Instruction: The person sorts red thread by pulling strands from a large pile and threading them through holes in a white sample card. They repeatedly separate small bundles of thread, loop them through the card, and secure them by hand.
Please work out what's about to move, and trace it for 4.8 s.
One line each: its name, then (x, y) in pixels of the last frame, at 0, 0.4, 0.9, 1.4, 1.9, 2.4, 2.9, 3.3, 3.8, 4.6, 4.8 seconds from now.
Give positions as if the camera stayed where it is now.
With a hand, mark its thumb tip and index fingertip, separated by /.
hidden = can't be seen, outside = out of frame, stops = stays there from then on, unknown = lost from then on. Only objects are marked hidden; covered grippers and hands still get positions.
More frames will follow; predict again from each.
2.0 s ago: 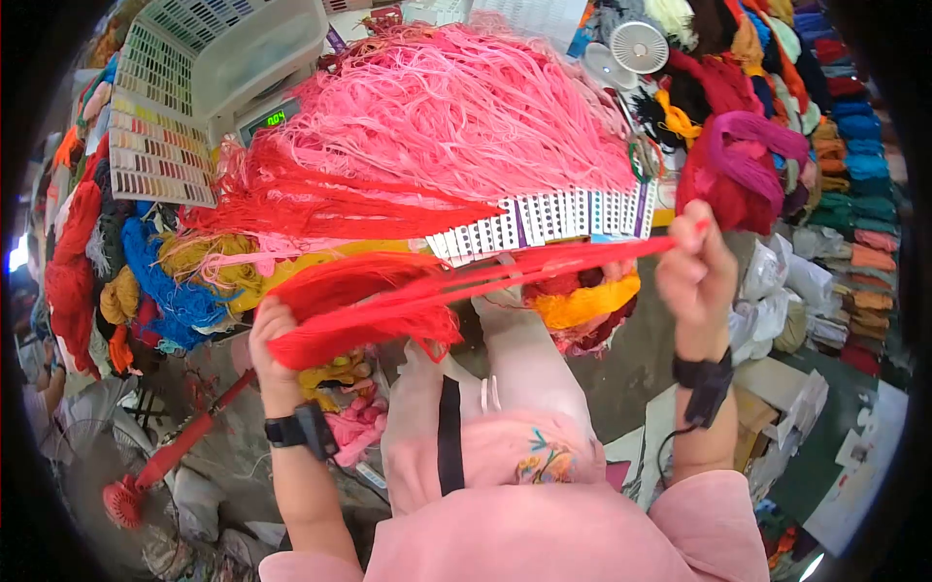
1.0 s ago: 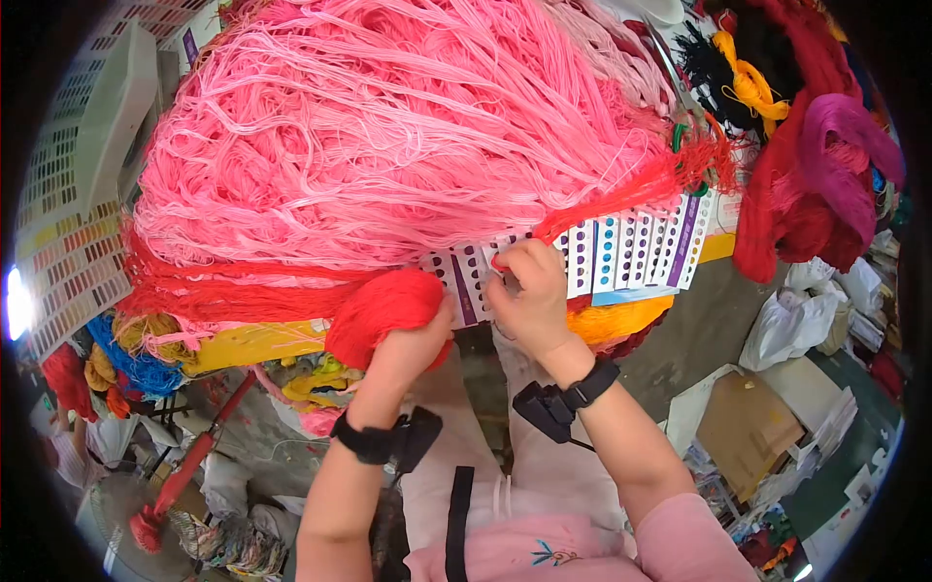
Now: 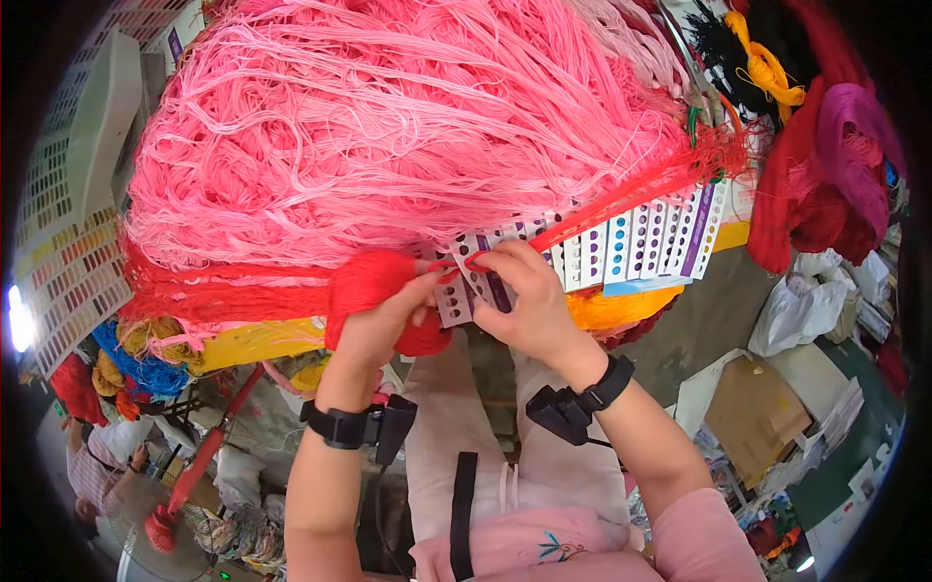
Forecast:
large red thread hank: (370, 291) (395, 291) (239, 376) (237, 473) outside outside outside outside outside outside outside
small red thread bundle: (619, 201) (612, 208) (310, 298) (222, 361) hidden hidden hidden hidden hidden hidden hidden
white perforated sample card: (485, 276) (482, 278) (467, 287) hidden hidden hidden hidden hidden hidden hidden hidden
left hand: (432, 274)/(435, 275) (454, 285)/(471, 271) (148, 330)/(157, 360) (209, 475)/(227, 463) (215, 581)/(265, 569) outside outside outside outside outside outside
right hand: (487, 301)/(484, 264) (488, 285)/(484, 259) (461, 289)/(466, 249) (446, 311)/(454, 269) outside outside outside outside outside outside outside

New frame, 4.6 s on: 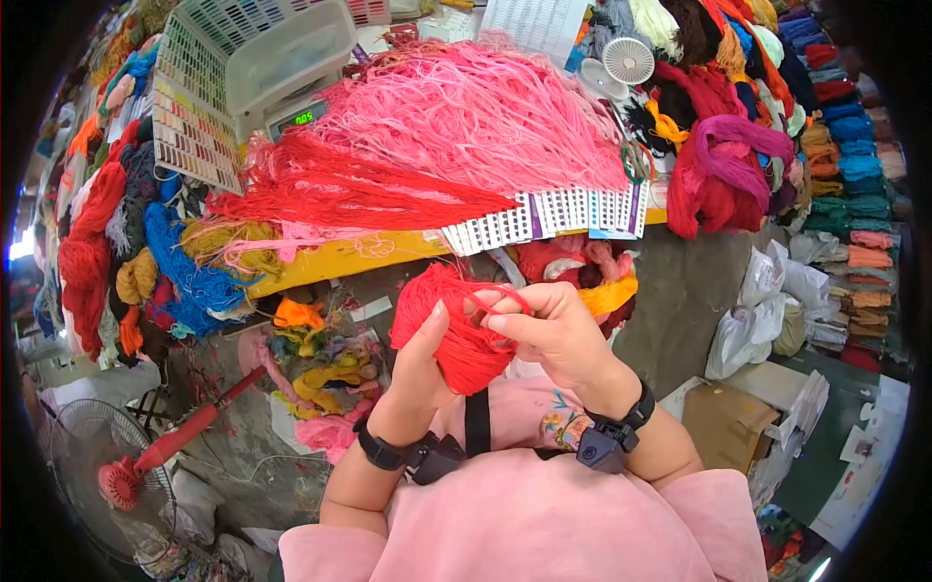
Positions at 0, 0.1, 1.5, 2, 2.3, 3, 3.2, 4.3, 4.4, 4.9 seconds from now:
large red thread hank: (451, 327) (451, 326) (449, 305) (444, 300) (450, 297) (450, 274) (473, 248) (488, 198) (493, 205) (497, 201)
small red thread bundle: (502, 294) (503, 295) (518, 278) (516, 272) (521, 275) (529, 256) (547, 270) (607, 170) stops
white perforated sample card: (527, 217) (527, 217) (527, 217) (527, 217) (527, 217) (527, 217) (527, 217) (538, 204) (539, 207) (545, 207)
left hand: (438, 303)/(483, 287) (437, 306)/(481, 291) (470, 302)/(488, 281) (458, 297)/(485, 280) (469, 297)/(493, 280) (466, 281)/(487, 277) (505, 255)/(501, 278) (536, 199)/(536, 200) (541, 206)/(540, 208) (535, 204)/(537, 208)
right hand: (495, 321)/(484, 312) (501, 319)/(488, 310) (505, 305)/(500, 300) (510, 305)/(502, 300) (503, 310)/(497, 313) (538, 283)/(532, 284) (565, 293)/(563, 296) (556, 196)/(558, 192) (551, 202)/(554, 196) (547, 216)/(548, 197)

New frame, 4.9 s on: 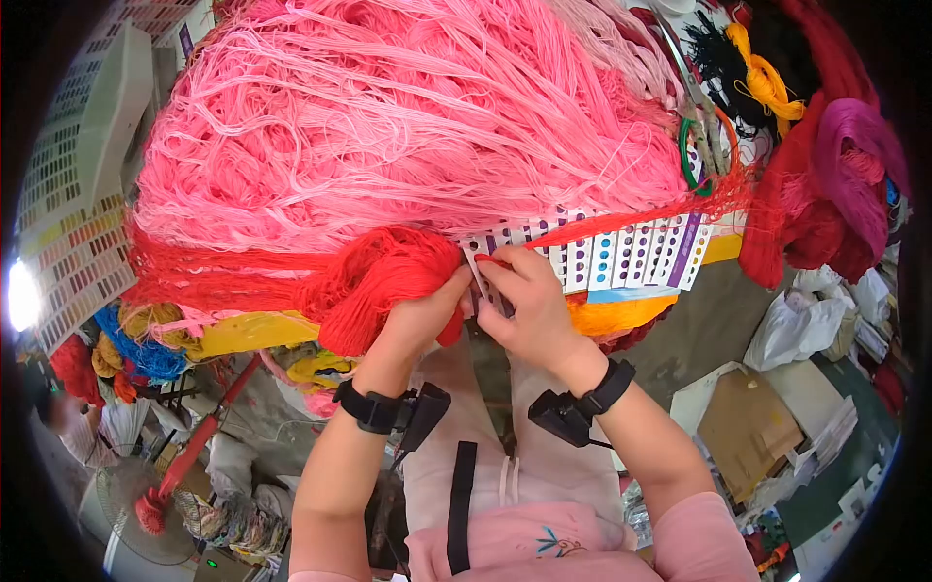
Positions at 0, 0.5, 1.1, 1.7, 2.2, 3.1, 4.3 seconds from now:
large red thread hank: (382, 282) (372, 280) (318, 319) (216, 459) (206, 551) outside outside
small red thread bundle: (619, 220) (610, 224) (414, 281) (203, 362) hidden hidden hidden
left hand: (467, 269)/(470, 281) (430, 267)/(440, 266) (316, 294)/(321, 312) (189, 467)/(216, 443) (191, 551)/(213, 537) outside outside
right hand: (485, 305)/(489, 262) (491, 292)/(490, 260) (467, 285)/(475, 246) (452, 319)/(452, 276) (241, 577)/(241, 572) outside outside

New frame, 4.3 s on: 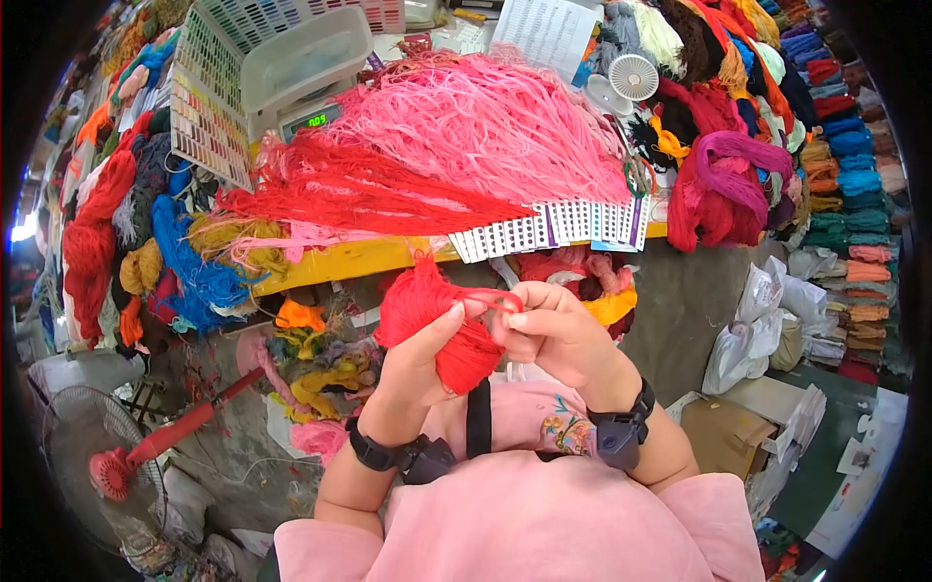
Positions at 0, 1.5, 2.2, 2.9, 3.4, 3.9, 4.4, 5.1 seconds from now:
large red thread hank: (430, 313) (456, 331) (474, 294) (349, 277) (512, 219) (521, 209) (525, 199) (433, 221)
small red thread bundle: (492, 295) (516, 301) (546, 307) (701, 209) (616, 192) (611, 193) (605, 195) (477, 205)
left hand: (452, 307)/(485, 294) (456, 318)/(500, 296) (514, 301)/(521, 323) (275, 245)/(285, 239) (552, 221)/(551, 223) (554, 212)/(553, 213) (542, 202)/(544, 204) (388, 154)/(399, 161)
right hand: (515, 314)/(500, 312) (498, 329)/(485, 317) (576, 325)/(566, 322) (764, 191)/(762, 195) (567, 213)/(569, 208) (563, 221)/(563, 206) (562, 221)/(561, 208) (550, 220)/(554, 203)

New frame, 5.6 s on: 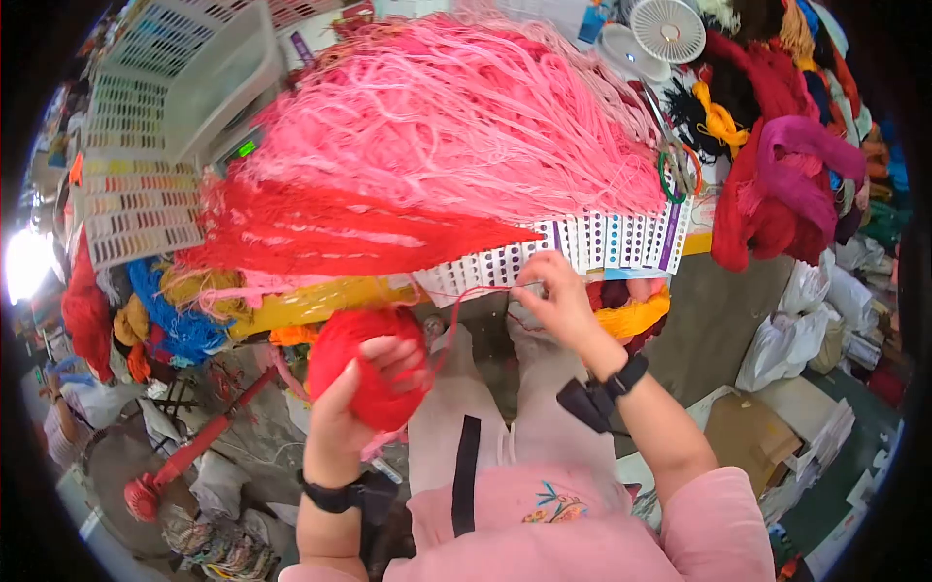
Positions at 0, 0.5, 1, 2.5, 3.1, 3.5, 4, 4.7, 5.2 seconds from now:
large red thread hank: (364, 364) (344, 469) (331, 509) (334, 531) (350, 536) (346, 532) (341, 518) (338, 517) (344, 509)
small red thread bundle: hidden hidden hidden (400, 520) (426, 518) (429, 510) (421, 507) (429, 507) (428, 498)
left hand: (347, 366)/(393, 338) (376, 494)/(402, 450) (367, 530)/(403, 519) (343, 526)/(383, 531) (342, 527)/(399, 529) (345, 539)/(402, 516) (364, 523)/(384, 515) (376, 533)/(396, 513) (358, 510)/(377, 507)
right hand: (520, 292)/(525, 277) (406, 483)/(398, 490) (402, 567)/(392, 566) outside/(390, 573) (418, 571)/(403, 556) (391, 556)/(382, 533) (395, 561)/(387, 545) (399, 553)/(387, 546) (424, 555)/(416, 550)

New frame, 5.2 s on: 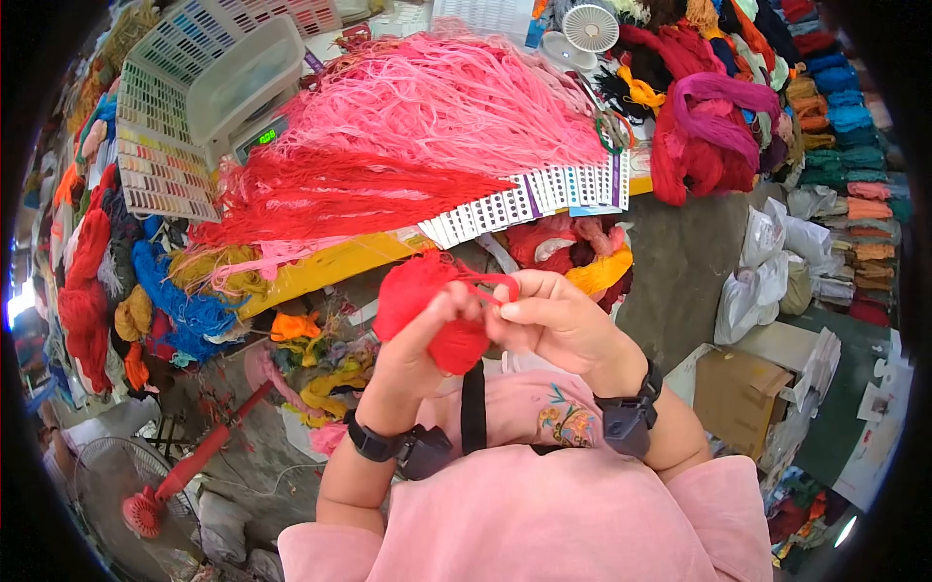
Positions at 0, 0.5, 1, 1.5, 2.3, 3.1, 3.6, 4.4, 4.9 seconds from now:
large red thread hank: (425, 303) (399, 255) (367, 245) (492, 193) (485, 183) (437, 214) (437, 221) (425, 296) (405, 310)
small red thread bundle: (492, 281) (555, 177) (680, 140) (594, 149) (591, 154) (468, 186) (438, 158) hidden hidden
left hand: (439, 297)/(456, 287) (323, 239)/(318, 248) (329, 212)/(348, 199) (534, 188)/(534, 192) (520, 181)/(518, 182) (397, 168)/(401, 179) (422, 204)/(440, 209) (457, 298)/(479, 270) (452, 313)/(479, 286)
right hand: (505, 310)/(498, 306) (680, 133)/(673, 133) (695, 105)/(690, 101) (546, 184)/(547, 175) (543, 193)/(541, 177) (530, 191)/(532, 172) (528, 200)/(531, 179) (500, 300)/(493, 306) (496, 306)/(478, 323)

